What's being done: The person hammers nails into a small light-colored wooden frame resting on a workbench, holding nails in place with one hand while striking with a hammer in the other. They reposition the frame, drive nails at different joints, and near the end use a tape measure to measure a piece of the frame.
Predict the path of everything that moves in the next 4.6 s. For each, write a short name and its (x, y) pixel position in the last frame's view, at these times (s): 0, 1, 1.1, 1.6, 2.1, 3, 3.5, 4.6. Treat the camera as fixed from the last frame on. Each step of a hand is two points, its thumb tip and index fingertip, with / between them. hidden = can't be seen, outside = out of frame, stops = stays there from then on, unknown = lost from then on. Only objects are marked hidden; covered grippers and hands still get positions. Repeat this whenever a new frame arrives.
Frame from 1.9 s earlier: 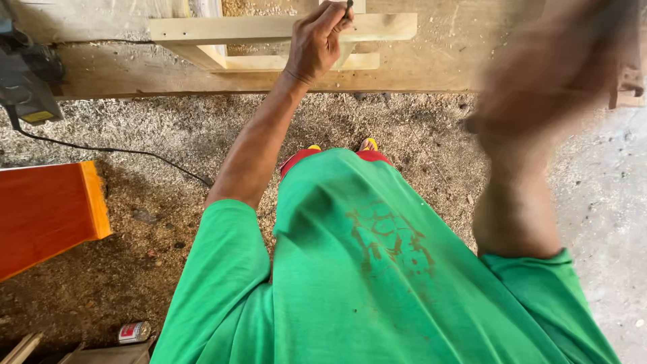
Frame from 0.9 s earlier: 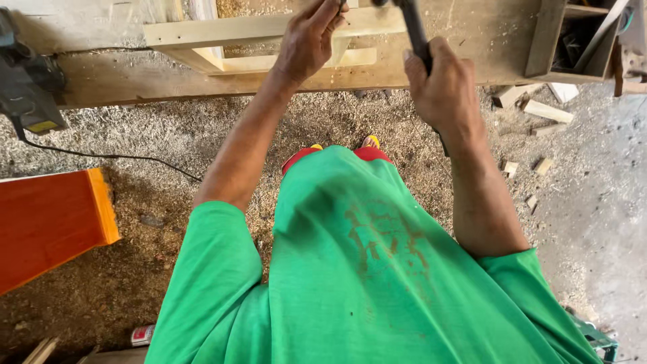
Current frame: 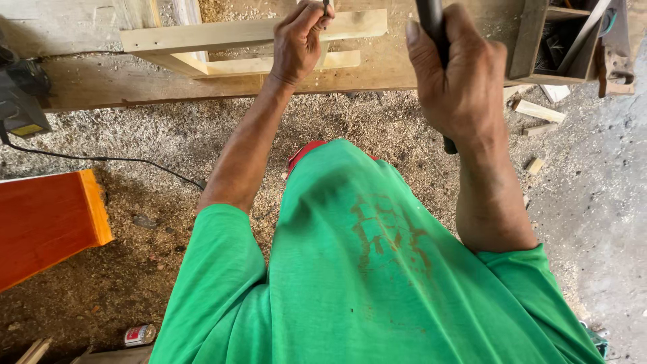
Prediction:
black claw hammer: (433, 25) (446, 15) (501, 111) (412, 23) (327, 27) (108, 85) (88, 44) (220, 53)
small metal nail punch: (327, 6) (334, 7) (336, 8) (339, 4) hidden hidden hidden (191, 20)
dark electric planer with cord: (18, 89) (18, 89) (18, 89) (18, 89) (18, 89) (7, 66) outside outside
left hand: (325, 12)/(332, 16) (329, 15)/(333, 17) (332, 11)/(336, 14) (343, 12)/(341, 15) unknown
right hand: (420, 33)/(431, 54) (443, 47)/(458, 60) (512, 24)/(501, 44) (403, 38)/(420, 56) (318, 47)/(337, 60) (103, 97)/(133, 101) (82, 58)/(113, 69) (208, 67)/(239, 81)

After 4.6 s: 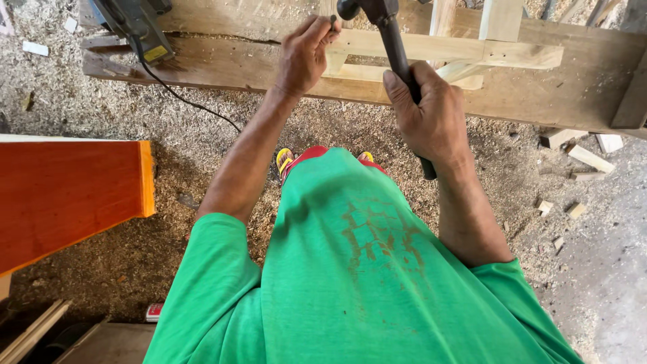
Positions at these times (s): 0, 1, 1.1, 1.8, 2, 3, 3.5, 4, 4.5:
black claw hammer: (399, 63) (526, 51) (380, 60) (395, 57) (402, 64) (394, 79) (504, 148) (506, 133) (453, 65)
small metal nail punch: (333, 21) (346, 24) (346, 24) (341, 23) (340, 22) (355, 24) (355, 24) (354, 24) (350, 27)
left hand: (335, 29)/(337, 28) (339, 34)/(347, 31) (338, 34)/(345, 30) (338, 31)/(340, 28) (341, 33)/(339, 33) (346, 30)/(358, 22) (349, 31)/(358, 28) (349, 31)/(354, 29) (347, 34)/(347, 33)
right hand: (388, 74)/(401, 91) (442, 56)/(446, 70) (382, 63)/(398, 64) (386, 73)/(404, 89) (393, 78)/(406, 96) (385, 86)/(396, 108) (520, 114)/(494, 123) (515, 79)/(491, 109) (423, 68)/(431, 87)

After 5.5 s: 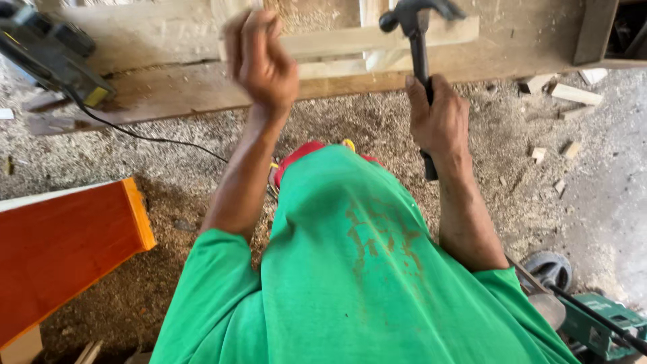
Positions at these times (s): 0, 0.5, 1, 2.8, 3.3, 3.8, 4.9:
black claw hammer: (422, 69) (476, 89) (486, 91) (422, 130) (411, 91) (363, 65) (353, 43)
light wooden frame: (349, 40) (327, 41) (312, 41) hidden (339, 63) stops
small metal nail punch: hidden hidden hidden hidden (294, 50) hidden (303, 18)
right hand: (408, 75)/(422, 96) (465, 96)/(466, 120) (473, 99)/(467, 121) (409, 134)/(403, 152) (402, 106)/(407, 120) (360, 83)/(379, 88) (353, 58)/(374, 75)

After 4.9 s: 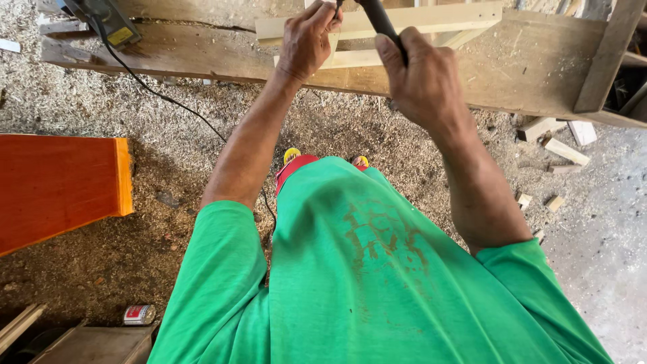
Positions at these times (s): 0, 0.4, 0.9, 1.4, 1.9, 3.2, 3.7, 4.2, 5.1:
black claw hammer: (384, 28) (428, 16) outside (391, 44) (384, 54) hidden hidden (387, 22) (493, 49)
small metal nail punch: (339, 6) (341, 7) (342, 11) (323, 13) (303, 14) hidden hidden hidden hidden
left hand: (334, 12)/(339, 15) (338, 13)/(340, 17) (335, 16)/(342, 17) (335, 10)/(339, 7) (300, 2)/(306, 3) unknown
right hand: (382, 42)/(397, 65) (497, 0)/(479, 26) (471, 11)/(451, 30) (387, 54)/(399, 79) (378, 65)/(391, 87) (451, 10)/(446, 47) (476, 12)/(468, 36) (388, 36)/(403, 62) (489, 53)/(480, 86)

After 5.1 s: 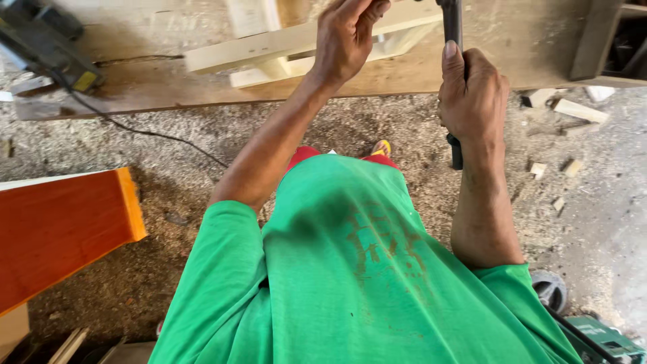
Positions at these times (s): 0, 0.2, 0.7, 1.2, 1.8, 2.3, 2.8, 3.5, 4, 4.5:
black claw hammer: (455, 40) (505, 21) outside (492, 20) (510, 6) (484, 21) (478, 19) (495, 15) outside (530, 0)
left hand: (379, 5)/outside outside outside (412, 2)/outside outside (412, 2)/outside outside outside outside unknown
right hand: (450, 47)/(449, 80) (502, 35)/(499, 71) (547, 11)/(535, 49) (497, 37)/(508, 65) (523, 29)/(530, 55) (496, 26)/(515, 47) (477, 33)/(490, 56) (495, 25)/(493, 60) outside/(550, 42) (539, 13)/(540, 45)

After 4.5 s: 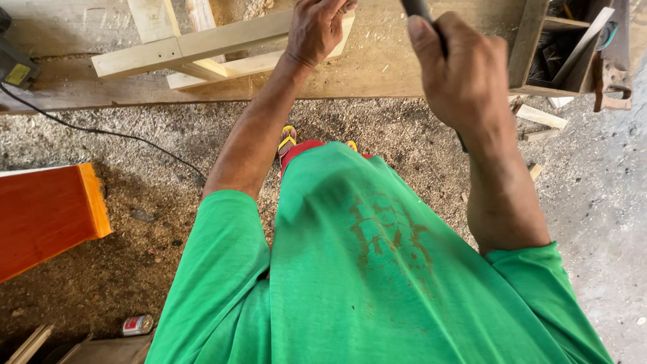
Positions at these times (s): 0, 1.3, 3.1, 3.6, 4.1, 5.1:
black claw hammer: (422, 14) (436, 11) (288, 37) stops
light wooden frame: (222, 40) (222, 40) (265, 51) (266, 58) (260, 77) (253, 47)
right hand: (425, 28)/(437, 58) (414, 19)/(422, 47) (346, 24)/(367, 20) (387, 39)/(390, 69) outside (339, 68)/(340, 48)

